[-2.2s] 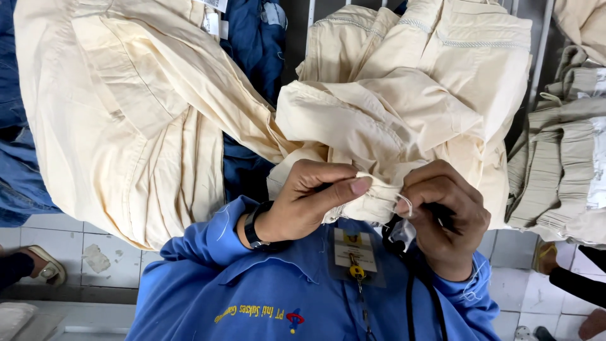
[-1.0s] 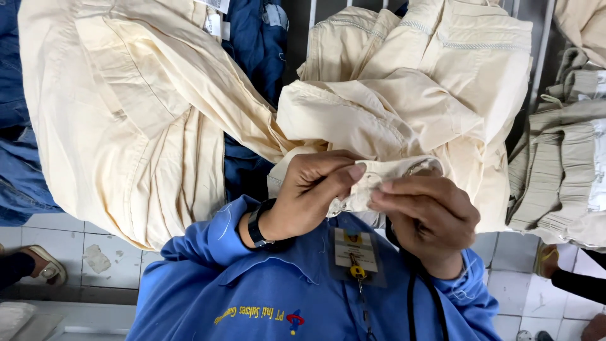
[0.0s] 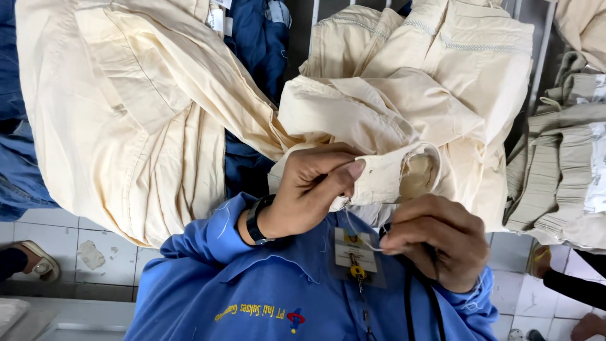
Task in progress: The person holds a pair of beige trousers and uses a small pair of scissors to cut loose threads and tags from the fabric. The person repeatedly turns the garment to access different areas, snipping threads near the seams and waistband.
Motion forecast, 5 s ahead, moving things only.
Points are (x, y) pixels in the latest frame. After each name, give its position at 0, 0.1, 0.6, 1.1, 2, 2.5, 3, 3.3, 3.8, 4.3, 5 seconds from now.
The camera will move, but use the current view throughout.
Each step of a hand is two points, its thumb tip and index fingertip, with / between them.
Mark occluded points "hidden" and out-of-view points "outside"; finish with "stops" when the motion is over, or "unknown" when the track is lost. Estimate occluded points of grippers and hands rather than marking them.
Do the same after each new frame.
beige trousers: (355, 123) (354, 124) (357, 121) (356, 121) (356, 127) (362, 123) (364, 130) (362, 137) (359, 137) (332, 129) (359, 142)
small black thread scissors: (431, 251) (447, 237) (445, 238) (433, 228) (413, 212) (433, 182) (418, 227) (433, 225) (422, 228) (407, 193) (376, 246)
left hand: (361, 166)/(348, 202) (357, 161)/(350, 199) (349, 148)/(360, 171) (353, 152)/(358, 182) (361, 159)/(364, 188) (361, 164)/(365, 179) (361, 200)/(361, 201) (368, 233)/(361, 234) (365, 238)/(367, 236) (353, 212)/(371, 198) (281, 123)/(344, 96)
right hand: (395, 238)/(389, 237) (411, 227)/(412, 222) (396, 229)/(397, 227) (375, 237)/(378, 223) (379, 213)/(396, 194) (391, 173)/(402, 142) (391, 231)/(405, 199) (419, 226)/(445, 194) (406, 232)/(423, 217) (396, 187)/(383, 166) (356, 229)/(345, 215)

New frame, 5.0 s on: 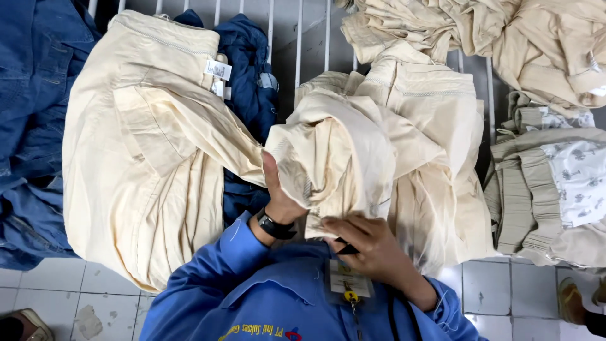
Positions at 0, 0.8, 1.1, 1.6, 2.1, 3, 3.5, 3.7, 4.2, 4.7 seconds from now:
beige trousers: (327, 166) (326, 169) (338, 171) (344, 169) (344, 164) (341, 165) (324, 157) (318, 158) (311, 165) (319, 154)
small black thread scissors: (347, 248) (446, 170) (418, 207) (417, 209) (415, 194) (433, 155) (351, 184) (394, 165) (381, 173) (380, 177)
left hand: (266, 158)/(315, 136) (339, 227)/(343, 203) (359, 234)/(368, 209) (380, 233)/(388, 201) (378, 227)/(380, 193) (272, 139)/(308, 128) (307, 143)/(317, 131) (299, 149)/(308, 141) (250, 168)/(267, 152) (289, 134)/(284, 127)
right hand: (328, 235)/(318, 223) (427, 174)/(440, 143) (407, 218)/(419, 194) (409, 219)/(426, 200) (416, 200)/(422, 187) (406, 155)/(405, 136) (341, 189)/(340, 177) (380, 167)/(375, 165) (359, 188)/(367, 154) (367, 181)/(365, 162)

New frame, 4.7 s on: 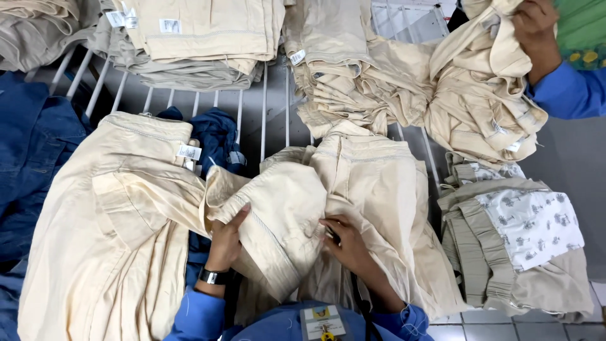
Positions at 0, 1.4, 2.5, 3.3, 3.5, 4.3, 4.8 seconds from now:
beige trousers: (275, 218) (302, 219) (283, 215) (289, 233) (285, 225) (289, 199) (311, 203)
small black thread scissors: (332, 235) (472, 230) (410, 230) (395, 246) (389, 224) (415, 205) (382, 226)
left hand: (245, 201)/(243, 196) (253, 242)/(248, 202) (241, 213)/(215, 187) (240, 237)/(242, 238) (220, 243)/(211, 249) (237, 218)/(235, 196) (246, 201)/(250, 223)
right hand: (321, 239)/(319, 222) (459, 216)/(456, 213) (381, 236)/(383, 232) (362, 256)/(383, 209) (361, 246)/(385, 186) (416, 195)/(420, 178) (376, 234)/(382, 204)

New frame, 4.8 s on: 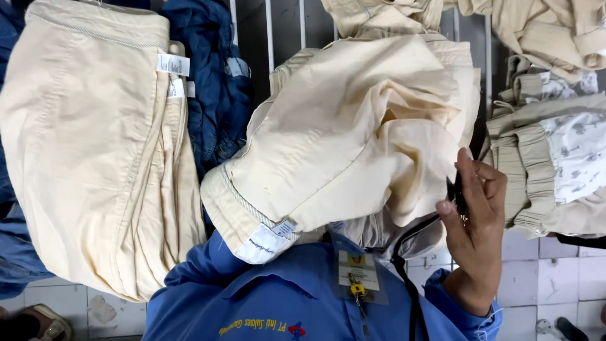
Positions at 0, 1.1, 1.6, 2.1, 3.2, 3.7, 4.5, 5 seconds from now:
beige trousers: (346, 142) (352, 147) (352, 143) (359, 140) (381, 191) (406, 196) (394, 183) (384, 173)
small black thread scissors: (456, 193) (415, 171) (383, 220) (364, 243) (568, 187) (528, 185) (474, 183) (453, 198)
left hand: (262, 141)/(269, 166) (317, 173)/(335, 178) (357, 212)/(364, 212) (333, 228)/(339, 224) (298, 209)/(291, 224) (307, 223)/(300, 222) (379, 237)/(395, 223) (350, 241)/(358, 238)
right hand: (445, 202)/(460, 162) (398, 184)/(410, 151) (372, 231)/(389, 208) (362, 252)/(378, 231) (526, 189)/(516, 173) outside/(584, 179) (430, 189)/(433, 179) (405, 258)/(404, 249)

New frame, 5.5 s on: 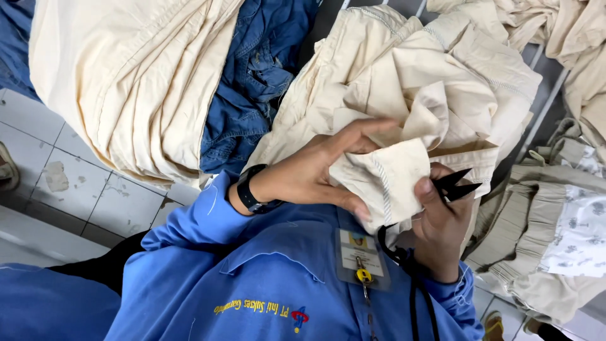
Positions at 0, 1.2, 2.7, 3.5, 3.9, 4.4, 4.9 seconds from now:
beige trousers: (402, 142) (408, 149) (399, 157) (428, 156) (420, 183) (419, 168) (414, 160)
small black thread scissors: (453, 187) (453, 214) (444, 201) (499, 210) (528, 225) (513, 204) (516, 250)
left hand: (366, 211)/(389, 133) (380, 203)/(383, 206) (319, 143)/(323, 138) (416, 116)/(399, 119) (334, 168)/(317, 156) (362, 182)/(374, 182) (374, 141)/(393, 128)
right hand: (420, 183)/(420, 189) (436, 215)/(467, 200) (428, 194)/(436, 183) (460, 200)/(465, 198) (485, 233)/(479, 208) (471, 190)/(484, 179) (456, 230)/(484, 218)

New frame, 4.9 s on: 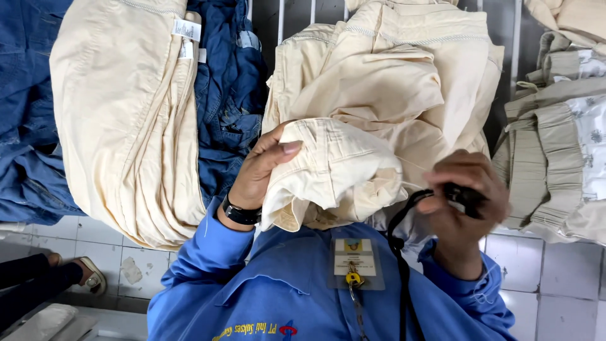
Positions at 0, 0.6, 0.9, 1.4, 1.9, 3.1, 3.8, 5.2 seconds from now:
beige trousers: (350, 152) (357, 130) (340, 135) (335, 144) (345, 115) (345, 148) stops
small black thread scissors: (462, 198) (492, 98) (391, 95) (343, 106) (419, 114) (350, 224) (408, 172) (416, 197)
left hand: (296, 152)/(311, 134) (271, 177)/(267, 154) (314, 174)/(322, 167) (299, 172)/(307, 142) (303, 165)/(306, 171) (327, 226)/(329, 218) (290, 162)/(309, 159) (310, 200)/(315, 167)
right hand: (401, 199)/(424, 179) (441, 93)/(438, 78) (365, 104)/(352, 79) (329, 139)/(317, 97) (403, 82)/(400, 68) (350, 233)/(361, 212) (386, 174)/(383, 178) (365, 209)/(383, 180)

